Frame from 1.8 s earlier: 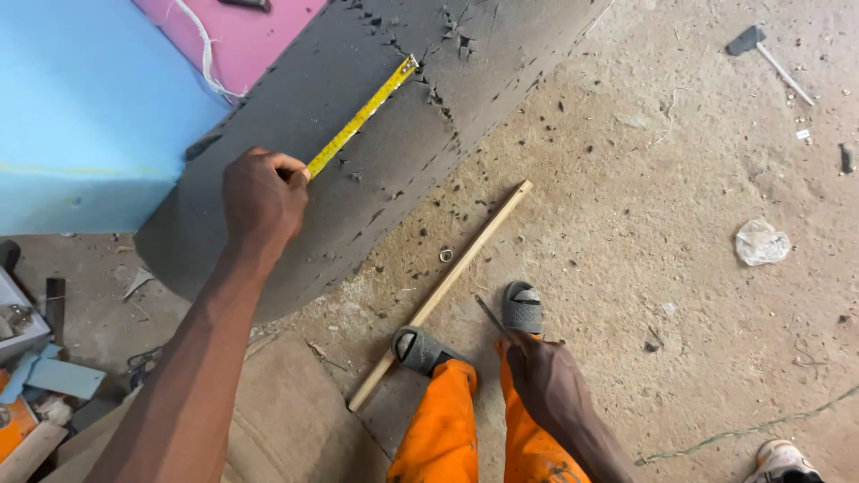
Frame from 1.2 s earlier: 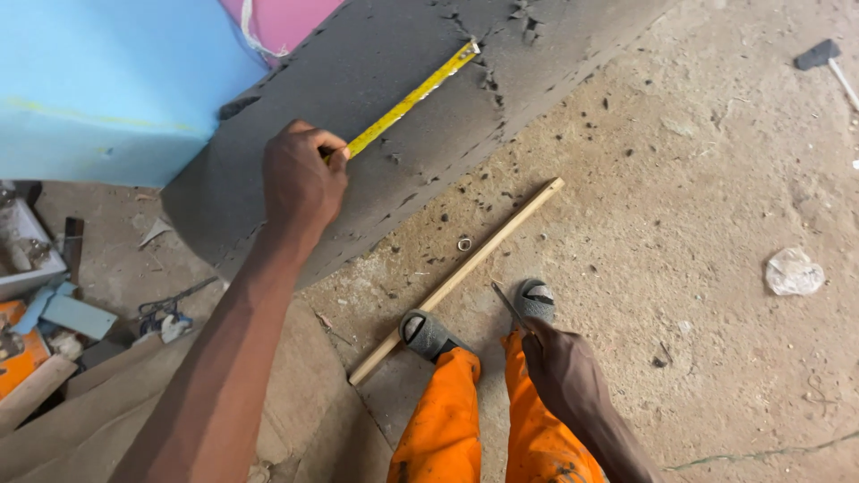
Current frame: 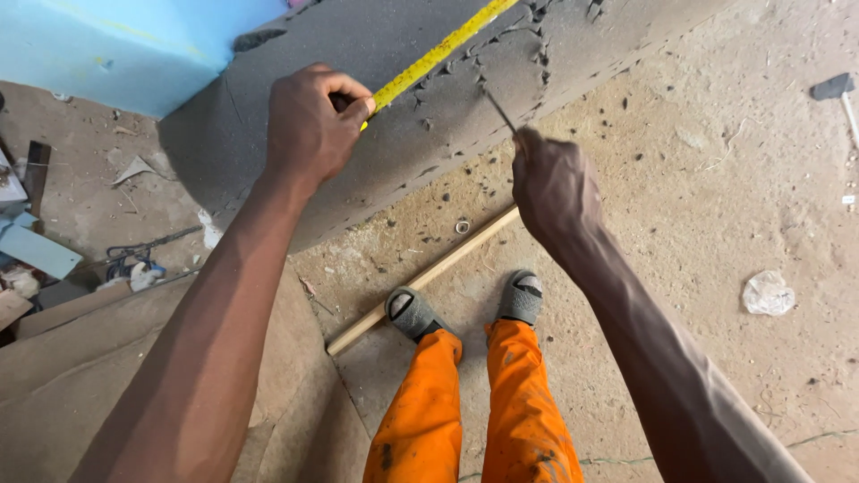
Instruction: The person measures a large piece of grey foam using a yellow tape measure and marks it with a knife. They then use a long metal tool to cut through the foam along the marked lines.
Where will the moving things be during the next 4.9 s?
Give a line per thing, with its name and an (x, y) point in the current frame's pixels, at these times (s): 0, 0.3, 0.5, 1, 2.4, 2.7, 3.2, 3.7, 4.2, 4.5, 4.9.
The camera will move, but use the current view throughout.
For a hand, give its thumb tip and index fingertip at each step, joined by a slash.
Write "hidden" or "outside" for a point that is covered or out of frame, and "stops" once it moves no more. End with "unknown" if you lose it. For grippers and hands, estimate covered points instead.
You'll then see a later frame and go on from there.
yellow measuring tape strip: (423, 66) (420, 59) (417, 54) (410, 62) (371, 111) (364, 111) (359, 81) (333, 77) (327, 75) (334, 68) (307, 84)
long thin metal blade: (523, 144) (503, 74) (516, 113) (500, 80) (412, 180) (404, 180) (413, 186) (433, 221) (402, 173) (428, 214) (417, 197)
left hand: (372, 100)/(371, 103) (370, 98)/(369, 96) (367, 97)/(365, 96) (368, 96)/(367, 95) (332, 135)/(331, 132) (331, 137)/(330, 129) (310, 122)/(311, 116) (309, 118)/(305, 115) (304, 117)/(302, 114) (303, 115)/(303, 113) (279, 132)/(274, 131)
right hand: (525, 142)/(517, 139) (504, 65)/(493, 86) (512, 99)/(512, 148) (503, 71)/(498, 96) (407, 179)/(403, 169) (399, 180)/(398, 171) (408, 187)/(408, 182) (427, 220)/(426, 221) (397, 173)/(400, 171) (426, 215)/(424, 215) (406, 197)/(414, 207)

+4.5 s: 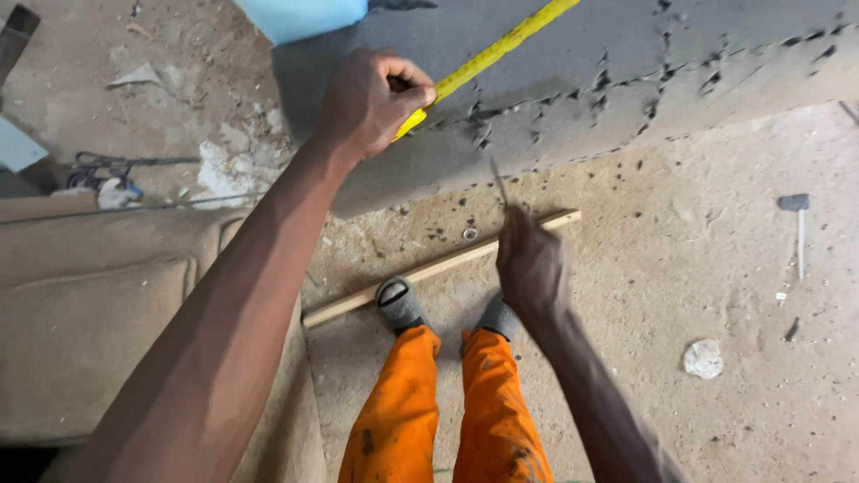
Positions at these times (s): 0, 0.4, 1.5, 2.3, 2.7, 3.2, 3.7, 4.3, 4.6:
yellow measuring tape strip: (486, 58) (457, 65) (363, 139) (363, 127) (341, 121) (320, 149) (315, 143) (323, 109) (341, 102)
long thin metal blade: (513, 220) (507, 201) (461, 260) (401, 214) (425, 277) (429, 289) (430, 298) (439, 131) (437, 122)
left hand: (436, 91)/(433, 89) (408, 100)/(405, 98) (320, 148)/(316, 149) (330, 148)/(331, 146) (285, 159)/(285, 154) (271, 192)/(266, 186) (258, 193)/(263, 194) (290, 169)/(292, 168) (308, 160)/(306, 159)
right hand: (513, 220)/(506, 220) (500, 198)/(496, 210) (449, 246)/(442, 236) (391, 200)/(386, 198) (412, 253)/(404, 249) (414, 269)/(408, 260) (416, 283)/(418, 297) (391, 143)/(411, 142) (403, 144)/(413, 147)

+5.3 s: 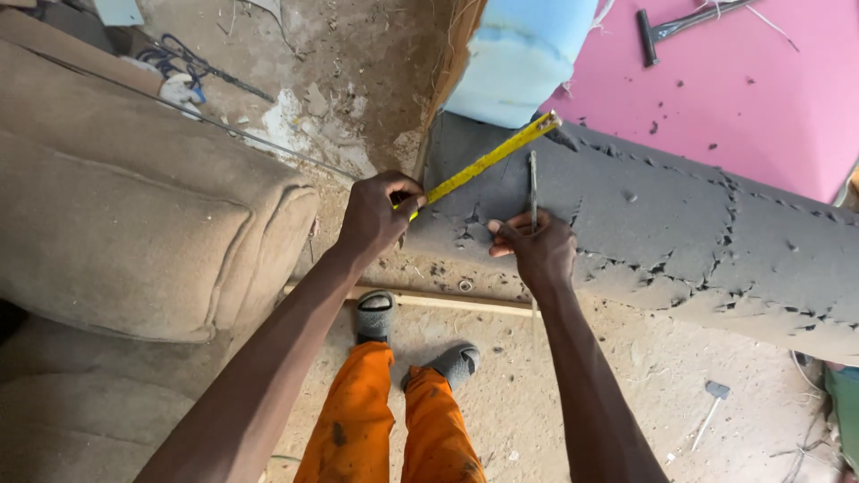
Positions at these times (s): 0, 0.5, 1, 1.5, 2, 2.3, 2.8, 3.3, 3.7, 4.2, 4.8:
yellow measuring tape strip: (471, 172) (477, 176) (478, 184) (471, 170) (532, 223) (675, 206) (729, 182) (694, 187) (690, 185) (680, 184) (702, 192)
long thin metal blade: (534, 228) (526, 221) (527, 225) (525, 211) (569, 429) (642, 424) (808, 364) (822, 280) (827, 277) (824, 288) (830, 290)
left hand: (423, 199)/(424, 197) (427, 200)/(426, 199) (427, 202)/(429, 202) (426, 203)/(425, 199) (469, 240)/(474, 239) (619, 207)/(616, 211) (697, 174)/(696, 176) (666, 173)/(664, 177) (669, 176)/(662, 180) (665, 170)/(653, 175) (684, 181)/(670, 190)
right hand: (486, 232)/(498, 231) (489, 225)/(513, 225) (480, 228)/(515, 231) (471, 222)/(505, 227) (553, 424)/(555, 425) (637, 418)/(618, 436) (797, 356)/(783, 377) (825, 259)/(803, 291) (828, 261)/(802, 290) (826, 271)/(802, 301) (827, 272)/(804, 300)

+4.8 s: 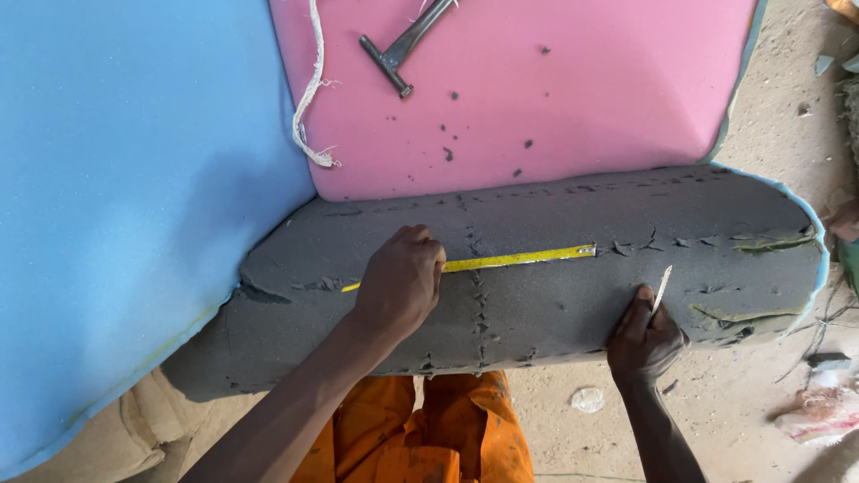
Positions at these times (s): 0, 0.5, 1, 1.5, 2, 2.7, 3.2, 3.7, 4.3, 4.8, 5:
yellow measuring tape strip: (470, 264) (467, 264) (467, 265) (468, 265) (468, 268) (466, 268) (467, 266) (465, 266) (503, 253) (575, 246) (572, 246)
long thin metal blade: (654, 313) (654, 338) (645, 320) (642, 298) (679, 340) (689, 382) (691, 367) (701, 360) (661, 400) (633, 409) (637, 408)
left hand: (444, 262)/(435, 273) (431, 269)/(437, 275) (431, 273)/(435, 279) (444, 268)/(440, 277) (442, 271)/(438, 277) (441, 270)/(438, 275) (446, 267)/(440, 275) (444, 270)/(438, 277) (466, 254)/(469, 265) (542, 242)/(543, 248) (538, 241)/(540, 247)
right hand: (649, 292)/(630, 325) (634, 317)/(635, 316) (629, 306)/(631, 311) (630, 286)/(623, 289) (627, 279)/(612, 256) (622, 303)/(606, 274) (624, 276)/(604, 250) (630, 276)/(610, 243) (637, 382)/(620, 346) (599, 384)/(584, 349) (605, 382)/(590, 345)

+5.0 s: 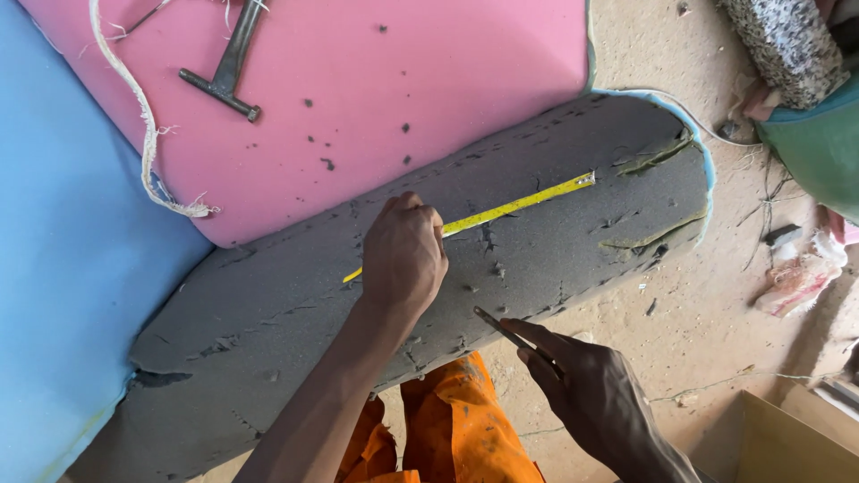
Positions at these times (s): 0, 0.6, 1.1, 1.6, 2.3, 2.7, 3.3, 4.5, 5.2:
yellow measuring tape strip: (467, 223) (462, 223) (466, 222) (468, 222) (466, 223) (466, 224) (425, 231) (299, 355) (274, 309)
long thin metal blade: (561, 370) (752, 244) (742, 263) (753, 259) (772, 277) (757, 250) (773, 236) (709, 329) (634, 380)
left hand: (433, 229)/(437, 234) (427, 236)/(436, 244) (433, 234)/(440, 238) (438, 233)/(438, 233) (435, 232)/(439, 237) (441, 236)/(438, 237) (397, 247)/(395, 246) (259, 403)/(261, 395) (226, 335)/(234, 330)
right hand: (524, 354)/(504, 320) (686, 192)/(671, 161) (648, 200)/(630, 173) (638, 185)/(615, 172) (649, 206)/(620, 186) (636, 183)/(612, 169) (641, 174)/(615, 155) (667, 312)/(644, 275) (599, 367)/(583, 325)

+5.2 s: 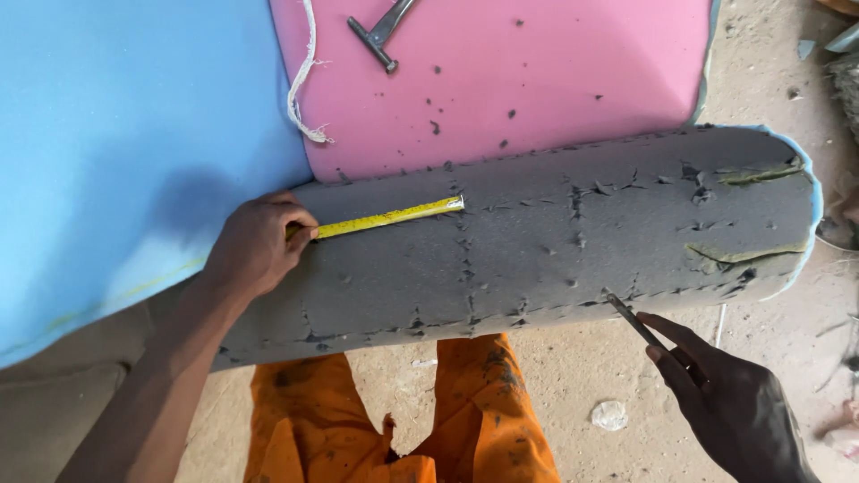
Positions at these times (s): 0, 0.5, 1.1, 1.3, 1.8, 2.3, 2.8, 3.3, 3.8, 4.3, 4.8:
yellow measuring tape strip: (352, 225) (338, 228) (335, 225) (338, 224) (334, 218) (323, 216) (342, 219) (340, 220) (333, 197) (336, 199) (342, 199)
long thin metal blade: (691, 376) (516, 373) (376, 353) (370, 347) (367, 355) (367, 347) (373, 350) (365, 343) (369, 341) (373, 336) (376, 356)
left hand: (306, 233)/(315, 231) (304, 230)/(313, 236) (307, 228)/(312, 240) (311, 228)/(315, 236) (307, 224)/(306, 235) (294, 219)/(295, 230) (318, 234)/(326, 220) (312, 226)/(321, 220) (294, 213)/(301, 215) (302, 211)/(316, 210) (316, 209)/(323, 207)
right hand: (655, 354)/(644, 314) (493, 346)/(499, 304) (344, 269)/(350, 242) (338, 270)/(347, 239) (337, 271)/(344, 241) (338, 260)/(344, 233) (350, 265)/(358, 236) (341, 258)/(348, 233) (335, 239)/(341, 218) (321, 233)/(349, 220) (342, 266)/(349, 241)

